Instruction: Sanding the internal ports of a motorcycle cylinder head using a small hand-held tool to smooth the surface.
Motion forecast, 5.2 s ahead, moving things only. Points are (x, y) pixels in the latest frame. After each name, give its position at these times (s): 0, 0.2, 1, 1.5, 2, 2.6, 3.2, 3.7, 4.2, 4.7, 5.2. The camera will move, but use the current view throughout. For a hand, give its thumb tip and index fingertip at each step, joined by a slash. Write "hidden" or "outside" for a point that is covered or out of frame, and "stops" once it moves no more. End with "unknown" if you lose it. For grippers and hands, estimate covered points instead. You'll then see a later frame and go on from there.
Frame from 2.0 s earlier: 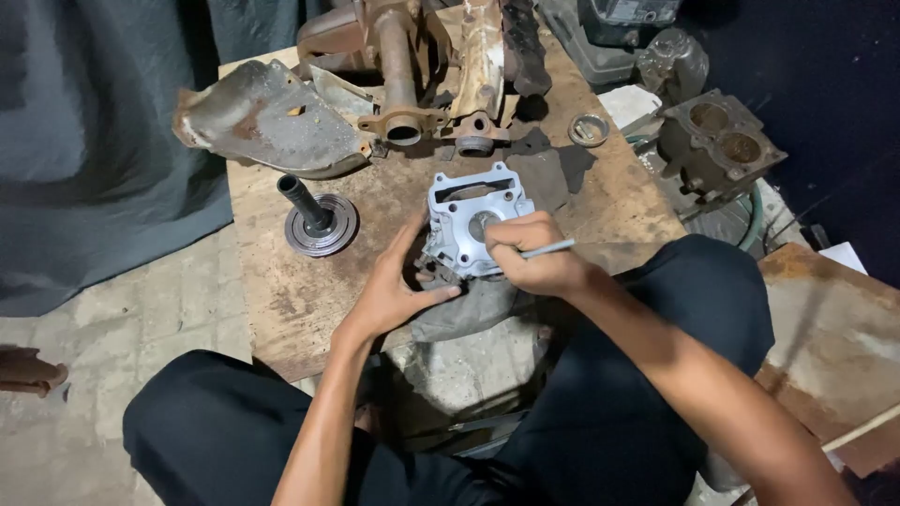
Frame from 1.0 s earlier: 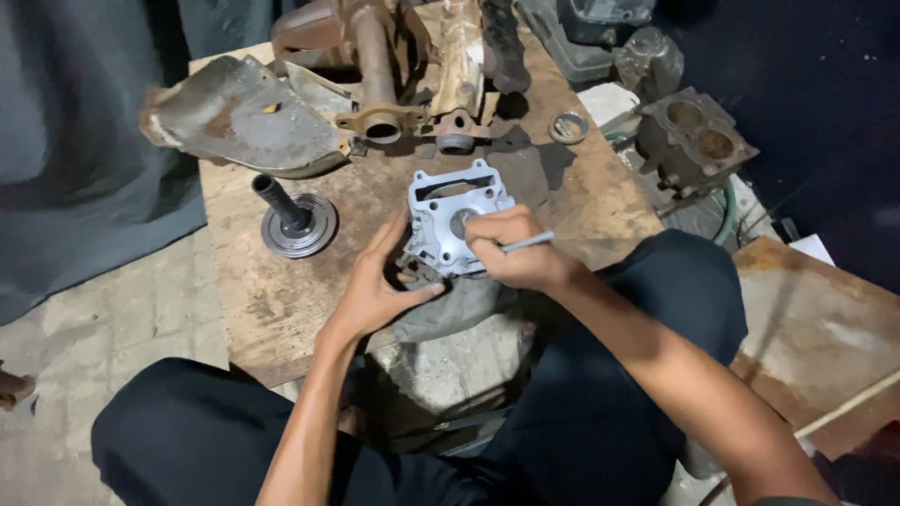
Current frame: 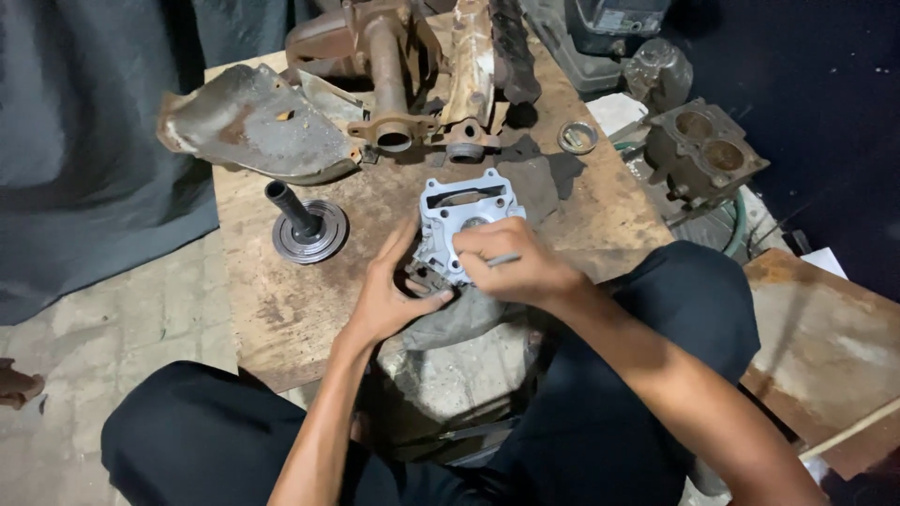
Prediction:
thin metal sanding rod: (489, 263) (500, 258) (495, 260) (507, 252) (487, 271) (498, 259) (499, 246) (487, 267) (668, 208) (582, 290) (551, 282)
left hand: (452, 293)/(417, 214) (450, 294)/(417, 212) (448, 293)/(417, 211) (448, 290)/(416, 209) (449, 290)/(421, 210) (450, 289)/(422, 209) (452, 290)/(421, 209) (452, 291)/(422, 211) (453, 293)/(413, 213) (459, 296)/(413, 211) (468, 303)/(420, 206)
right hand: (474, 242)/(470, 269) (485, 242)/(450, 257) (474, 245)/(454, 266) (487, 237)/(458, 256) (473, 255)/(446, 272) (479, 247)/(458, 270) (482, 236)/(455, 250) (478, 256)/(469, 280) (674, 163)/(617, 170) (554, 268)/(546, 285) (531, 264)/(518, 284)

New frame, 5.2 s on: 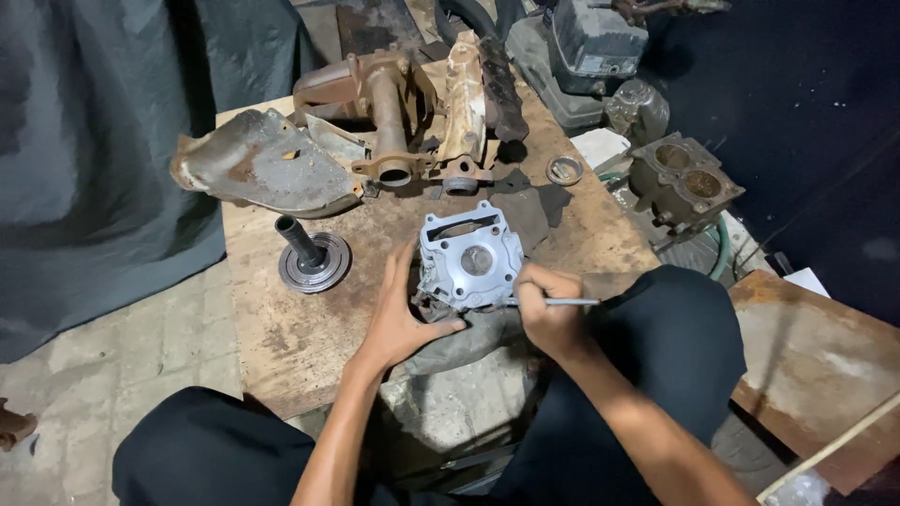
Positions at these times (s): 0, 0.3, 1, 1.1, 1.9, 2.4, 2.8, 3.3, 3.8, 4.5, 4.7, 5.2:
thin metal sanding rod: (548, 301) (545, 302) (545, 313) (566, 301) (552, 312) (573, 292) (571, 289) (551, 307) (573, 294) (570, 295) (551, 299) (566, 295)
right hand: (529, 284)/(518, 303) (531, 284)/(519, 300) (527, 298)/(521, 304) (545, 279)/(537, 286) (528, 286)/(522, 300) (553, 275)/(541, 288) (552, 274)/(537, 282) (530, 289)/(517, 300) (553, 277)/(539, 284) (546, 277)/(534, 285) (532, 281)/(518, 294) (542, 280)/(529, 283)

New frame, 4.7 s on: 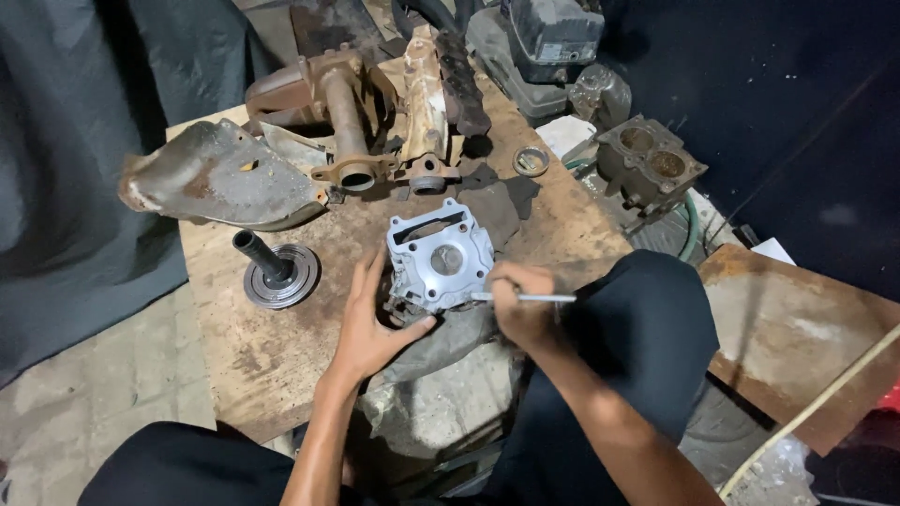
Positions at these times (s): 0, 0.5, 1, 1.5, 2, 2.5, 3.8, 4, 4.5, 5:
thin metal sanding rod: (523, 297) (539, 291) (520, 303) (550, 285) (509, 307) (561, 291) (527, 298) (492, 323) (501, 310) (503, 312)
left hand: (436, 315)/(387, 238) (437, 315)/(388, 235) (437, 318)/(388, 236) (437, 316)/(387, 236) (441, 320)/(388, 238) (462, 329)/(373, 247) (454, 340)/(391, 251) (454, 337)/(390, 252) stops
right hand: (504, 279)/(490, 294) (514, 277)/(501, 282) (492, 279)/(487, 300) (529, 266)/(519, 282) (483, 286)/(478, 308) (553, 266)/(525, 260) (499, 272)/(497, 299) (460, 291)/(472, 327) (477, 285)/(482, 312) (473, 283)/(478, 315)

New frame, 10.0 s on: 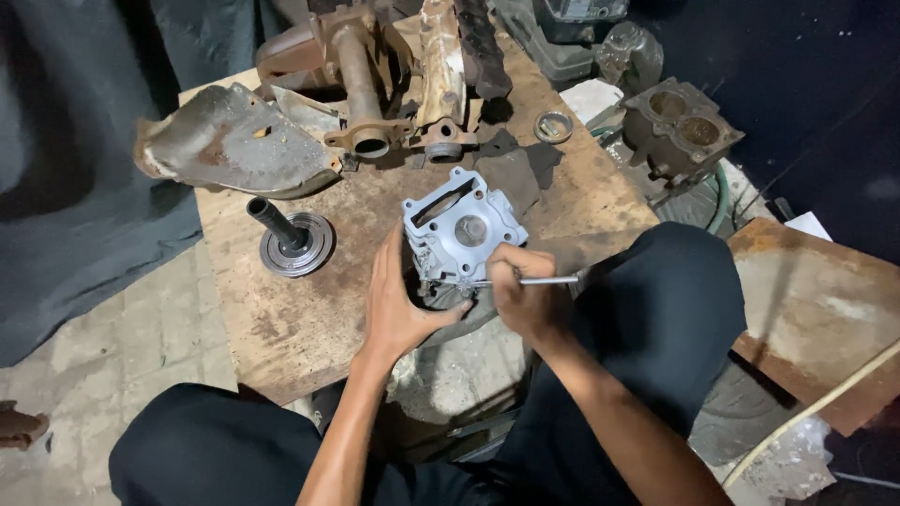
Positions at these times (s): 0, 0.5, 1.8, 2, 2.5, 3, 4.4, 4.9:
thin metal sanding rod: (525, 281) (606, 274) (494, 296) (496, 290) (482, 308) (492, 295) (498, 282) (488, 254)
left hand: (468, 308)/(404, 223) (472, 308)/(402, 220) (447, 303)/(403, 201) (443, 294)/(399, 198) (446, 302)/(403, 200) (445, 305)/(402, 202) stops
right hand: (500, 258)/(500, 288) (615, 233)/(588, 230) (464, 263)/(473, 292) (466, 257)/(471, 291) (455, 270)/(467, 302) (460, 267)/(464, 293) (472, 252)/(462, 282) (455, 252)/(444, 240)

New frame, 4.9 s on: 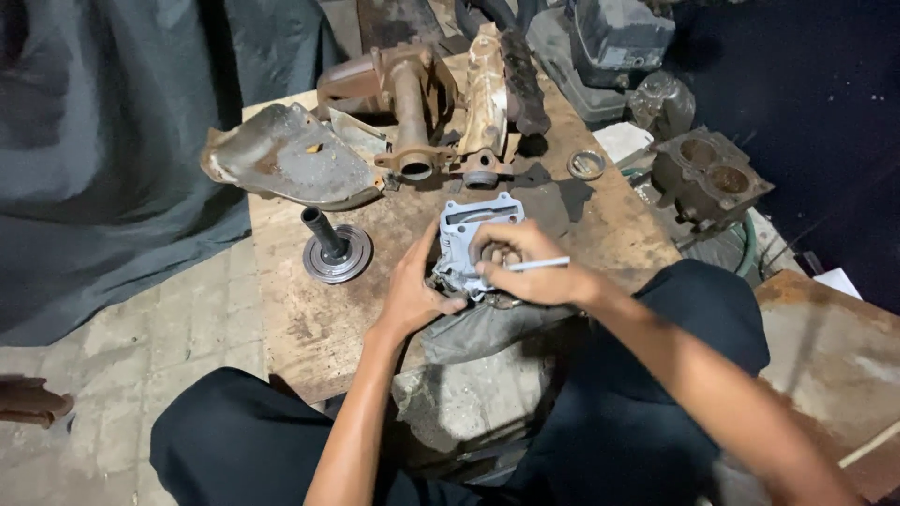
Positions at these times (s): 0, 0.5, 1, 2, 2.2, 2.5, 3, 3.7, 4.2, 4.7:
thin metal sanding rod: (517, 267) (528, 279) (523, 296) (526, 280) (524, 285) (523, 289) (529, 278) (575, 270) (522, 291) (517, 284)
right hand: (486, 263)/(476, 251) (511, 257)/(500, 285) (502, 275)/(487, 292) (503, 257)/(506, 288) (499, 256)/(502, 291) (501, 260)/(504, 296) (508, 252)/(509, 286) (548, 241)/(531, 239) (502, 271)/(495, 296) (504, 267)/(489, 291)

